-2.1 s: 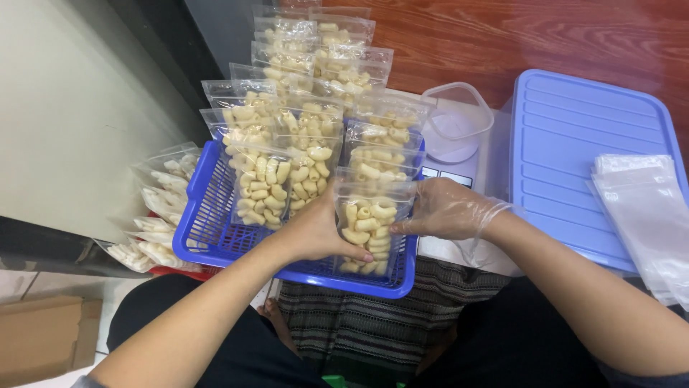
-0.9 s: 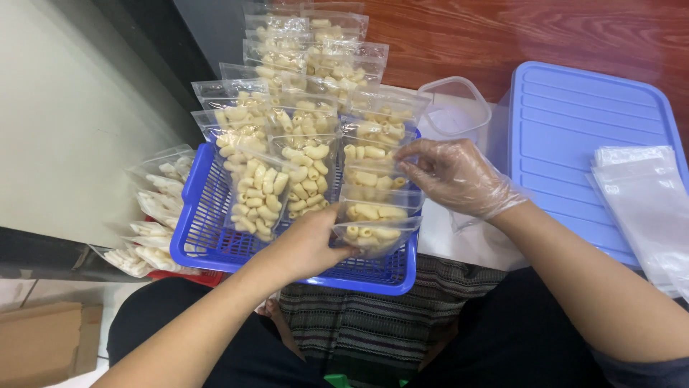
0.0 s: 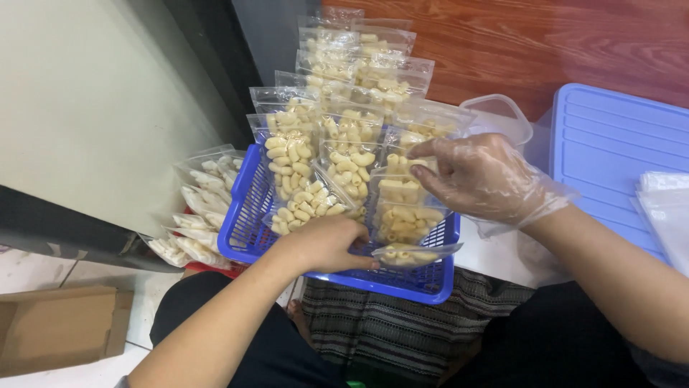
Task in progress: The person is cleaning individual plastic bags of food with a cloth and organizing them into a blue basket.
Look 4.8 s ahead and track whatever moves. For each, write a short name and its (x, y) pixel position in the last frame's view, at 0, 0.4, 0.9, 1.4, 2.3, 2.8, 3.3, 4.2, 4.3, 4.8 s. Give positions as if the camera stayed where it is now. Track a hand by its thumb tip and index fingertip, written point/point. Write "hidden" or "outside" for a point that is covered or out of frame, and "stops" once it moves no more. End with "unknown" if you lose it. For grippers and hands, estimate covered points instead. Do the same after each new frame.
clear bag of macaroni snacks: (411, 255) (406, 267) (408, 277) stops
clear bag of macaroni snacks: (309, 207) (309, 207) (318, 206) (297, 181) (290, 176) (290, 174) (301, 177) stops
clear bag of macaroni snacks: hidden hidden hidden hidden (392, 92) (393, 90) (395, 101) (399, 129) (395, 136) (395, 139)
small white wiping cloth: hidden hidden hidden hidden hidden hidden hidden (430, 113) (418, 132) (391, 174)
left hand: (376, 266)/(365, 247) (370, 272)/(377, 256) (332, 230)/(302, 179) (321, 209)/(257, 130) (317, 192)/(228, 117) (311, 173)/(252, 116) (330, 158)/(286, 113) (404, 165)/(379, 112) (400, 164)/(374, 117) (373, 149)/(393, 120)
right hand: (423, 169)/(413, 157) (363, 158)/(374, 150) (362, 152)/(372, 130) (361, 138)/(370, 131) (402, 72)/(408, 57) (404, 73)/(405, 75) unknown

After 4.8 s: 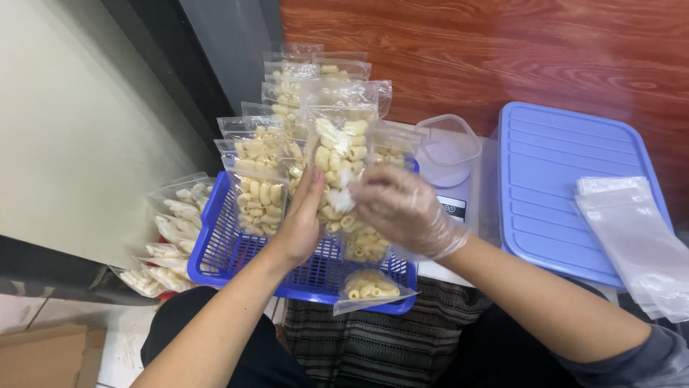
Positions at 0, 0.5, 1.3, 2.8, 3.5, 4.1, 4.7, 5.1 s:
clear bag of macaroni snacks: (340, 164) (349, 154) (408, 122) (382, 205) (349, 206) (354, 213) (277, 187) (306, 176)
small white wiping cloth: (343, 195) (334, 214) (395, 172) (412, 139) (372, 206) (336, 182) (289, 257) (290, 224)
left hand: (318, 174)/(340, 146) (323, 167)/(329, 138) (391, 108)/(394, 111) (401, 249)/(373, 173) (318, 197)/(333, 177) (297, 187)/(335, 171) (255, 185)/(256, 161) (255, 188)/(282, 160)
right hand: (356, 195)/(354, 191) (349, 215)/(350, 216) (401, 176)/(403, 174) (412, 158)/(416, 140) (378, 221)/(380, 219) (350, 198)/(355, 203) (318, 254)/(310, 259) (298, 239)/(298, 242)

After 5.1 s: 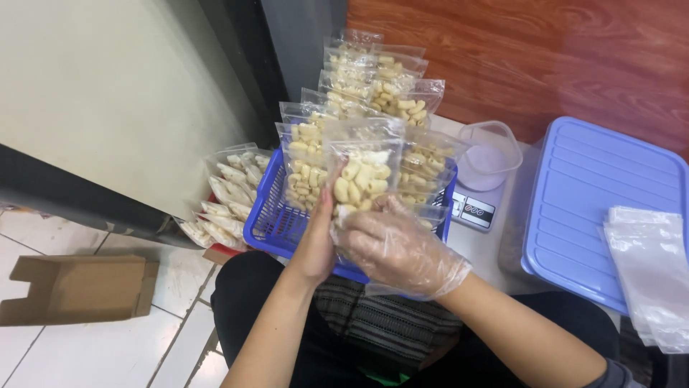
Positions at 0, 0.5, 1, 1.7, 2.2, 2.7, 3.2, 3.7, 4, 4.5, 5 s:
clear bag of macaroni snacks: (362, 178) (332, 190) (346, 215) (404, 245) stops
small white wiping cloth: (343, 219) (413, 137) hidden hidden hidden hidden hidden hidden hidden hidden hidden
left hand: (322, 189)/(342, 160) (341, 216)/(319, 165) (354, 235)/(351, 200) (389, 272)/(400, 267) (398, 269)/(374, 226) (345, 213)/(366, 187) (376, 168)/(390, 162) (378, 164)/(391, 156) (385, 163)/(398, 156) (378, 175)/(388, 156) (361, 226)/(345, 212)
right hand: (348, 232)/(348, 235) (414, 151)/(424, 147) (386, 205)/(376, 201) (438, 242)/(440, 247) (436, 241)/(440, 247) (490, 186)/(476, 176) (459, 188)/(459, 171) (461, 187)/(456, 166) (458, 184)/(454, 161) (499, 144)/(495, 130) (444, 91)/(438, 57)

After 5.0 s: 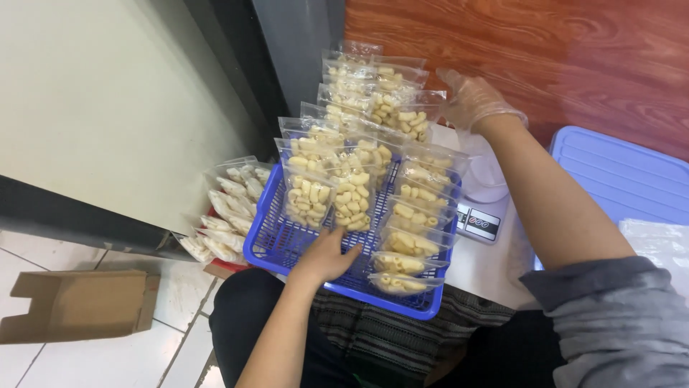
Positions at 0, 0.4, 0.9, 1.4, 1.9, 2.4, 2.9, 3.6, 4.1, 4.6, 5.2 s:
clear bag of macaroni snacks: (413, 123) (411, 128) (452, 110) (420, 187) (429, 201) (439, 205) (446, 222) (443, 227) (405, 202) (387, 187) (363, 173)
small white wiping cloth: hidden hidden hidden (541, 179) (457, 192) (439, 210) (488, 171) (490, 168) (432, 217) (385, 246) (413, 222)
left hand: (363, 246)/(346, 230) (362, 238)/(346, 226) (353, 240)/(349, 230) (443, 216)/(428, 155) (463, 236)/(441, 177) (463, 239)/(461, 177) (475, 253)/(464, 184) (468, 255)/(467, 182) (402, 214)/(382, 171) (384, 177)/(401, 155) (352, 171)/(358, 143)
right hand: (445, 109)/(438, 73) (429, 122)/(431, 110) (473, 98)/(473, 100) (492, 161)/(509, 147) (478, 203)/(472, 203) (446, 215)/(443, 216) (479, 186)/(482, 183) (476, 187)/(487, 180) (433, 226)/(433, 222) (403, 245)/(399, 243) (418, 229)/(411, 226)

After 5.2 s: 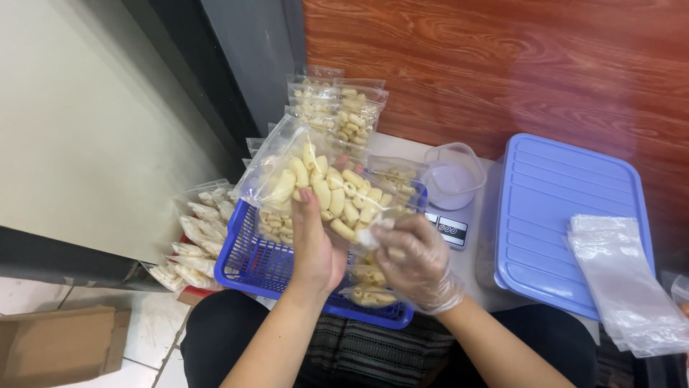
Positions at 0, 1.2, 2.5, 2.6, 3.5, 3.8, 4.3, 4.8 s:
clear bag of macaroni snacks: (323, 189) (379, 202) (357, 202) (359, 212) (330, 224) (324, 219) (332, 232) (330, 234)
small white wiping cloth: (374, 233) (344, 237) (358, 222) (356, 226) (379, 199) (380, 176) (381, 144) (382, 119)
left hand: (308, 187)/(316, 160) (405, 264)/(389, 193) (364, 232)/(361, 192) (383, 262)/(368, 199) (332, 256)/(331, 213) (306, 237)/(300, 195) (300, 240)/(300, 212) (297, 236)/(295, 209)
right hand: (379, 239)/(372, 237) (374, 235)/(358, 235) (366, 232)/(359, 236) (376, 224)/(367, 222) (365, 201)/(348, 178) (339, 211)/(335, 209) (347, 211)/(347, 205) (374, 130)/(366, 108)

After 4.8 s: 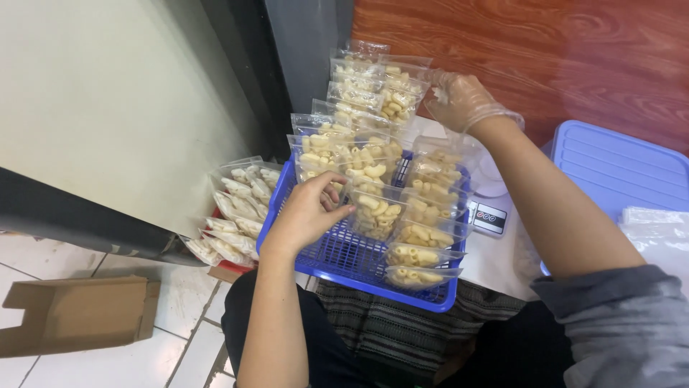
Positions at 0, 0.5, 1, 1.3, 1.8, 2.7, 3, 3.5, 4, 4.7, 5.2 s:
clear bag of macaroni snacks: (398, 101) (397, 103) (443, 84) (425, 191) (462, 175) (482, 203) (475, 201) (469, 194) (466, 174) (477, 191) (467, 196)
small white wiping cloth: (439, 96) (468, 90) (511, 81) (544, 174) (515, 137) (523, 141) (497, 166) (524, 140) (483, 171) (518, 141) (486, 173)
left hand: (350, 213)/(348, 186) (352, 205)/(351, 178) (365, 169)/(337, 131) (456, 215)/(437, 166) (479, 211)/(479, 141) (500, 230)/(515, 152) (505, 228)/(521, 152) (489, 222)/(500, 151) (517, 191)/(475, 129) (503, 214)/(508, 140) (496, 214)/(509, 142)
right hand: (431, 107)/(421, 84) (431, 87)/(419, 94) (479, 67)/(474, 73) (515, 166)/(521, 141) (513, 153)/(533, 133) (519, 157)/(529, 148) (493, 178)/(503, 173) (520, 152)/(527, 151) (483, 181)/(495, 171) (504, 161)/(519, 152) (488, 178)/(501, 171)

